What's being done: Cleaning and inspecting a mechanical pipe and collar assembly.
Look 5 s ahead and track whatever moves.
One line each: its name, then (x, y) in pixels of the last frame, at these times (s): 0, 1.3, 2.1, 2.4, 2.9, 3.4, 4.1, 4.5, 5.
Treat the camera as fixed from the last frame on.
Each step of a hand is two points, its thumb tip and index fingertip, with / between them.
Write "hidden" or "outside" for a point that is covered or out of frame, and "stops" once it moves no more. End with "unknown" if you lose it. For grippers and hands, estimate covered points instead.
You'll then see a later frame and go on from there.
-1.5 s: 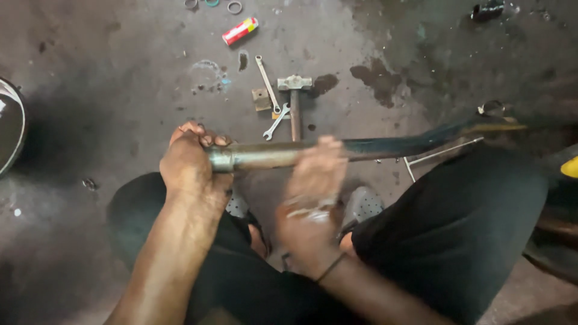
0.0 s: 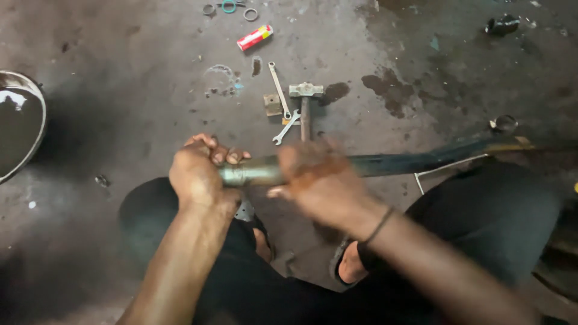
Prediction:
long bent metal pipe: (388, 164) (377, 164) (388, 167) (387, 163) (383, 164) (394, 167) (388, 163) (380, 159) (375, 159)
small grey sandpaper piece: hidden hidden hidden hidden (360, 146) (360, 136) (349, 133) (340, 138) (330, 136)
left hand: (210, 147)/(208, 139) (203, 148)/(205, 140) (212, 156)/(212, 150) (206, 152)/(209, 145) (208, 157)/(208, 150) (213, 155)/(215, 151) (211, 142)/(209, 137) stops
right hand: (274, 194)/(286, 158) (306, 176)/(316, 162) (282, 198)/(297, 167) (278, 191)/(293, 168) (360, 168)/(367, 163) (413, 76)/(329, 117) (342, 135)/(326, 128) (338, 142)/(336, 127) (324, 139)/(328, 130)

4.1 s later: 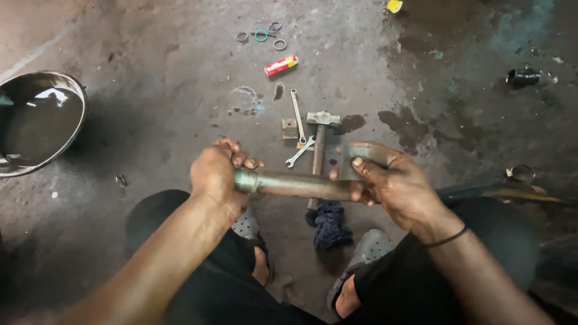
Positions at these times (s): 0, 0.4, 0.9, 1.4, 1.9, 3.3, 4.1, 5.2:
long bent metal pipe: (393, 194) (386, 189) (381, 188) (375, 188) (368, 187) (372, 177) (371, 180) (403, 178)
small grey sandpaper piece: (359, 161) (350, 163) (341, 161) (308, 159) (265, 160) (270, 151) (268, 146) (293, 152)
left hand: (232, 150)/(231, 145) (229, 151)/(229, 145) (229, 153)/(230, 147) (232, 148)/(233, 144) (227, 150)/(232, 146) (249, 171)/(265, 167) (248, 175)/(267, 165) (250, 177)/(274, 165)
right hand: (353, 161)/(339, 152) (348, 167)/(349, 153) (335, 163)/(340, 155) (307, 154)/(306, 144) (260, 175)/(260, 157) (265, 155)/(280, 150) (260, 156)/(273, 159) (280, 161)/(299, 158)

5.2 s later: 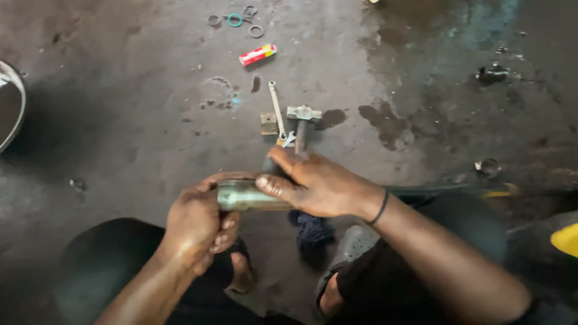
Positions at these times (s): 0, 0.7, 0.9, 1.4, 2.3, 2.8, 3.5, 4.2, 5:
long bent metal pipe: (393, 196) (359, 211) (357, 208) (311, 214) (318, 216) (327, 212) (332, 216) (337, 212) (337, 219)
small grey sandpaper piece: (274, 167) (264, 165) (261, 164) (254, 163) (185, 184) (183, 189) hidden hidden hidden
left hand: (226, 194)/(252, 179) (161, 199)/(185, 192) (168, 198)/(179, 186) (152, 197)/(179, 188) (163, 197)/(191, 165) (171, 200)/(194, 172) (168, 197)/(189, 174) (174, 193)/(193, 163) (176, 200)/(196, 167)
right hand: (260, 179)/(280, 172) (212, 174)/(225, 195) (218, 169)/(241, 184) (251, 155)/(244, 148) (210, 226)/(181, 206) (204, 216)/(188, 208) (221, 235)/(186, 208) (199, 239)/(178, 232) (192, 205)/(177, 197)

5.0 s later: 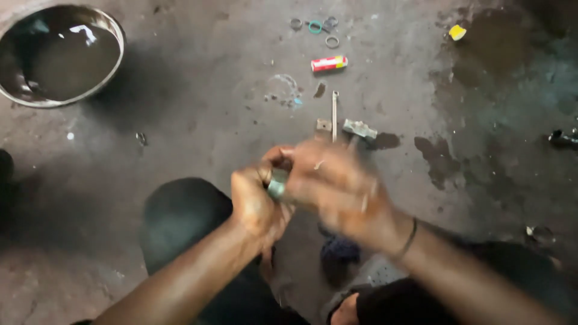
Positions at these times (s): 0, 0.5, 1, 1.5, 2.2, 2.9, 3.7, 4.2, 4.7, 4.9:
long bent metal pipe: (421, 231) (421, 232) (424, 231) (379, 255) (397, 241) (448, 239) (429, 237) stops
left hand: (274, 173)/(295, 150) (272, 178)/(297, 162) (278, 172)/(302, 157) (216, 158)/(232, 156) (180, 146)/(194, 143) (269, 170)/(288, 170) (274, 174)/(288, 168) stops
right hand: (307, 179)/(299, 169) (301, 200)/(290, 192) (297, 212)/(294, 203) (314, 201)/(309, 193) (302, 205)/(293, 192) (319, 222)/(310, 212) (306, 226)/(293, 222) (306, 229)/(293, 226) (296, 239)/(285, 230) (306, 225)/(292, 216)

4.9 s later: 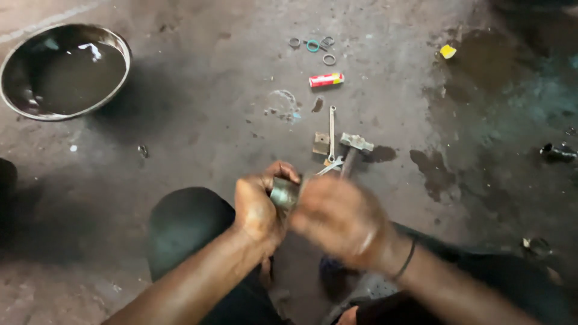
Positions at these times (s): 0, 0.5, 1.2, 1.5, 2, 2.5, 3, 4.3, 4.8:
long bent metal pipe: (421, 240) (417, 240) (422, 237) (421, 238) (417, 239) (417, 234) (409, 238) stops
small grey sandpaper piece: hidden hidden hidden hidden hidden hidden (342, 163) (318, 161) (287, 196)
right hand: (307, 227)/(293, 217) (338, 173)/(318, 167) (303, 221)/(292, 205) (305, 185)/(304, 172) (310, 187)/(302, 173) (339, 151)/(340, 156) (355, 150)/(340, 140) (322, 175)/(317, 154) (283, 232)/(285, 188)

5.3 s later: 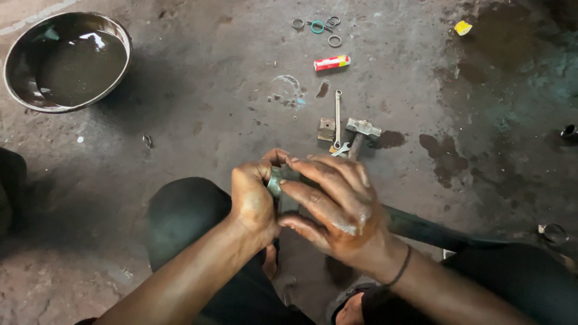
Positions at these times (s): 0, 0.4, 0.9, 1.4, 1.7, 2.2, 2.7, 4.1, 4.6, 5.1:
small grey sandpaper piece: (289, 191) (293, 188) (303, 179) (302, 188) (323, 148) (337, 149) (330, 157) (318, 203) (320, 189) (323, 185)
right hand: (283, 224)/(285, 182) (277, 212)/(294, 179) (289, 183)/(304, 160) (287, 201)/(304, 181) (332, 143)/(322, 133) (350, 129)/(328, 137) (341, 145)/(325, 153) (298, 209)/(304, 194) (299, 191)/(307, 179) (304, 187)/(312, 176)

